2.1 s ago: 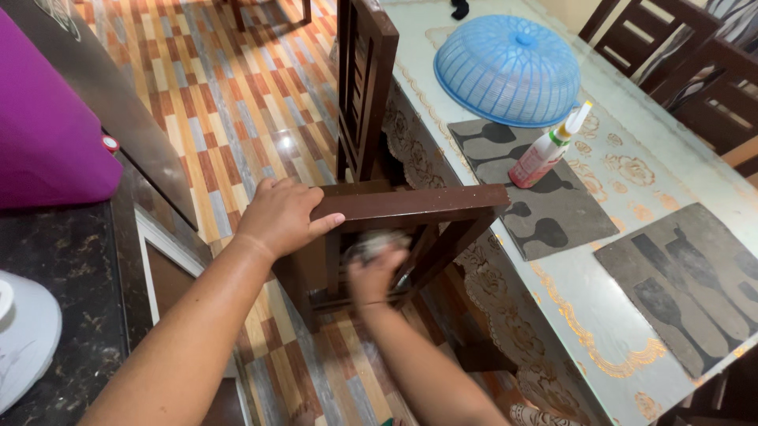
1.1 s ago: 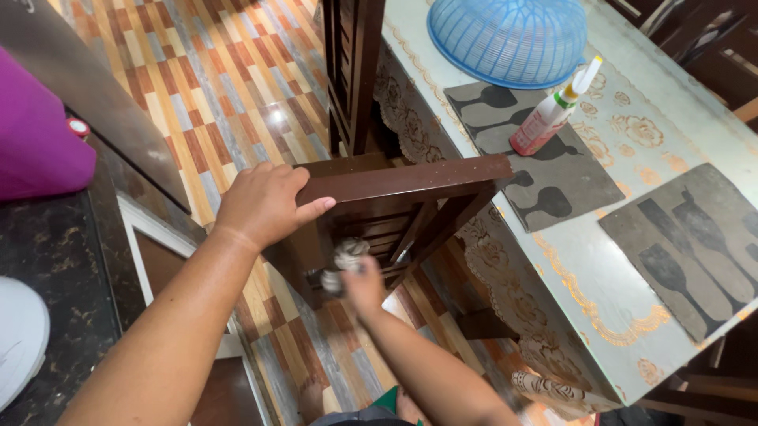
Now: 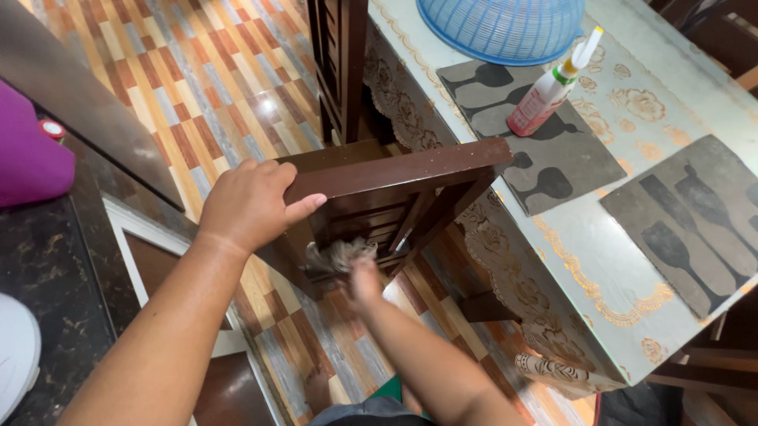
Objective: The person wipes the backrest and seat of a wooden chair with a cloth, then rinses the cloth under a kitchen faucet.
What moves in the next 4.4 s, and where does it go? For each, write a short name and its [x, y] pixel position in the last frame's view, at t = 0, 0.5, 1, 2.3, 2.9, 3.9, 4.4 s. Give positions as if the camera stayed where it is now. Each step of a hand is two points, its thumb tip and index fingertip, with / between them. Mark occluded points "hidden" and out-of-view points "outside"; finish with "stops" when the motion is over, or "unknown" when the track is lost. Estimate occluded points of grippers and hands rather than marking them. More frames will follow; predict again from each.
brown wooden chair: [372, 213] [389, 205] [360, 200] [336, 267] [290, 205] [281, 178] [285, 163]
crumpled grey-white cloth: [340, 257] [343, 265] [438, 267] hidden [346, 158] [238, 88] [324, 239]
left hand: [321, 201]/[281, 192] [370, 206]/[334, 165] [361, 196]/[312, 175] [140, 238]/[157, 227] [140, 90]/[52, 75] [144, 68]/[129, 80] [145, 73]/[130, 82]
right hand: [357, 259]/[351, 256] [349, 250]/[340, 248] [458, 255]/[457, 249] [500, 133]/[472, 122] [349, 176]/[353, 150] [270, 136]/[253, 109] [340, 237]/[328, 223]

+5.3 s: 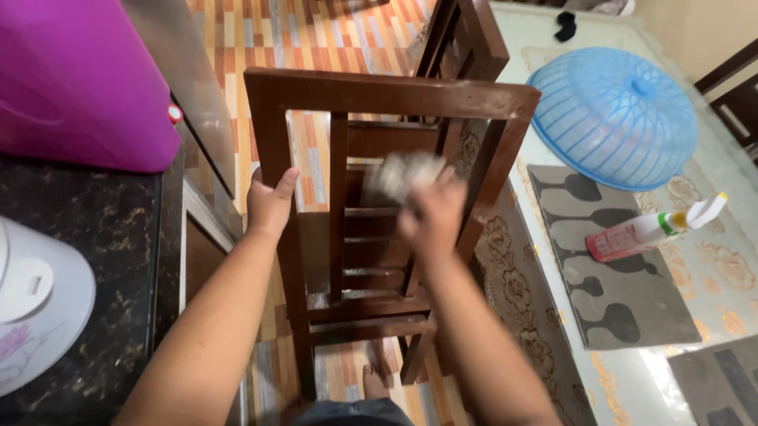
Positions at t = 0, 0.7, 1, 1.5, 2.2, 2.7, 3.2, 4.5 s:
brown wooden chair: [374, 231] [383, 220] [381, 220] [380, 214] [380, 214] [381, 226] [383, 225] [376, 224]
crumpled grey-white cloth: [405, 178] [377, 273] [424, 154] [402, 281] [384, 289] [380, 303] [437, 300] [307, 282]
right hand: [414, 204]/[407, 182] [390, 267]/[391, 258] [423, 186]/[418, 168] [415, 302]/[411, 287] [377, 306]/[383, 284] [387, 313]/[391, 286] [442, 313]/[448, 297] [329, 280]/[316, 267]

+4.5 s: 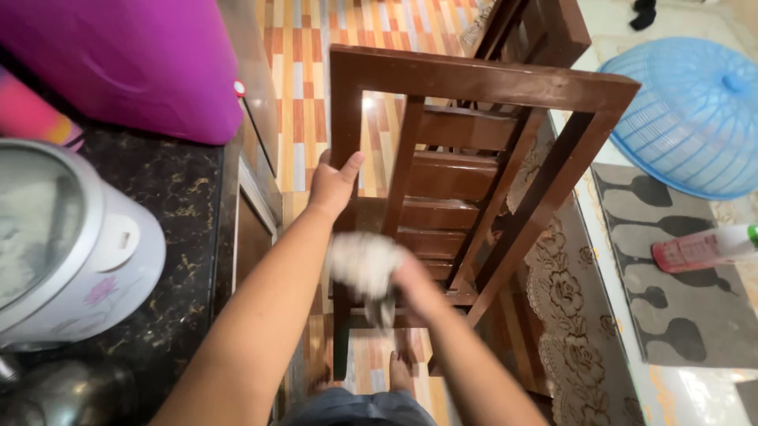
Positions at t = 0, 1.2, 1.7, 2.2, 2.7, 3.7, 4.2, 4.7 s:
crumpled grey-white cloth: [365, 267] [344, 252] [342, 281] [345, 230] [348, 230] [377, 294] [425, 295] [454, 294]
left hand: [364, 153]/[343, 150] [360, 114]/[346, 110] [360, 127]/[346, 120] [360, 121]/[347, 118] [357, 114]/[346, 111] [361, 190]/[342, 179] stops
right hand: [388, 268]/[373, 253] [358, 275]/[326, 268] [357, 291]/[333, 276] [361, 252]/[342, 244] [365, 258]/[348, 239] [364, 302]/[365, 290] [404, 301]/[414, 292] [430, 304]/[434, 290]

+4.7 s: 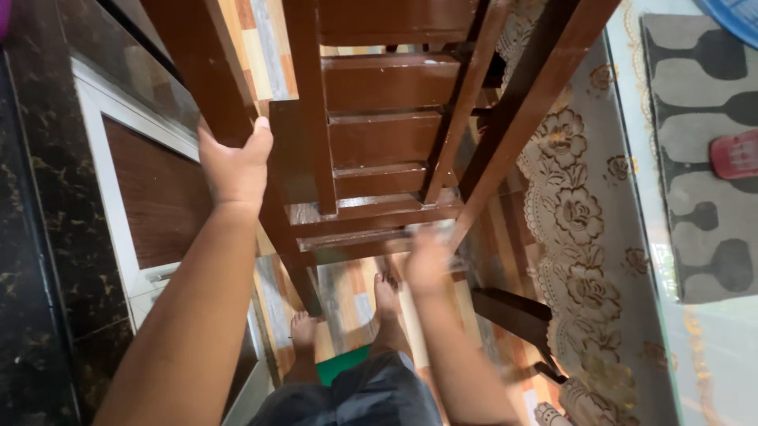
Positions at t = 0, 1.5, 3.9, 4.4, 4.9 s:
brown wooden chair: [385, 142] [372, 132] hidden [358, 174] [374, 173]
crumpled grey-white cloth: [431, 234] [443, 244] [474, 241] [435, 231] [345, 288]
left hand: [264, 122]/[226, 99] [256, 65]/[228, 52] unknown
right hand: [403, 251]/[406, 232] [426, 258]/[449, 236] [450, 248]/[464, 242] [400, 248]/[414, 237] [348, 318]/[339, 311]

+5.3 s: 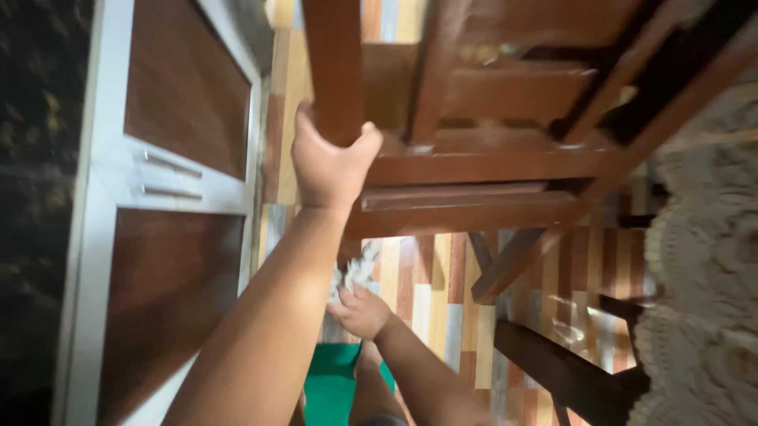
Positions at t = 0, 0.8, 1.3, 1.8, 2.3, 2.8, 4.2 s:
brown wooden chair: [486, 130] [551, 159] [611, 401] [513, 387] [572, 302] [528, 333] outside
crumpled grey-white cloth: [353, 272] outside outside outside outside outside outside
left hand: [368, 125]/[335, 101] [398, 273]/[203, 155] unknown
right hand: [337, 316]/[329, 304] outside outside outside outside outside outside

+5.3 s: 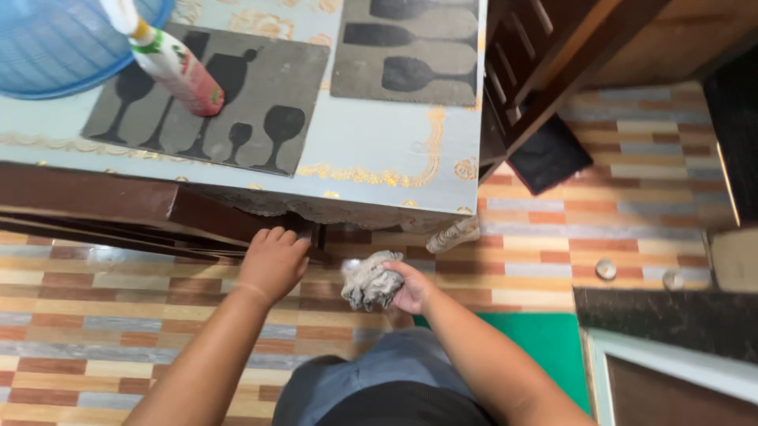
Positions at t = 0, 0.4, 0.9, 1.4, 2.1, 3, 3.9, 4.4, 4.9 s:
brown wooden chair: [178, 225] [177, 220] [185, 214] [223, 222] [253, 227] [264, 229] [240, 192] [208, 209] hidden
crumpled grey-white cloth: [372, 282] [362, 280] [358, 327] [345, 283] [320, 244] [305, 252] [379, 371] outside outside
left hand: [303, 259]/[302, 249] [281, 260]/[290, 238] [288, 237]/[285, 225] [291, 246]/[289, 232] [292, 248]/[287, 236] [279, 260]/[273, 250] [319, 277]/[330, 265] [380, 369]/[398, 348] [547, 360]/[568, 351]
right hand: [388, 259]/[371, 262] [377, 273]/[372, 268] [367, 323]/[370, 317] [349, 282]/[355, 275] [317, 249]/[317, 251] [297, 259]/[304, 254] [388, 375]/[404, 363] outside outside

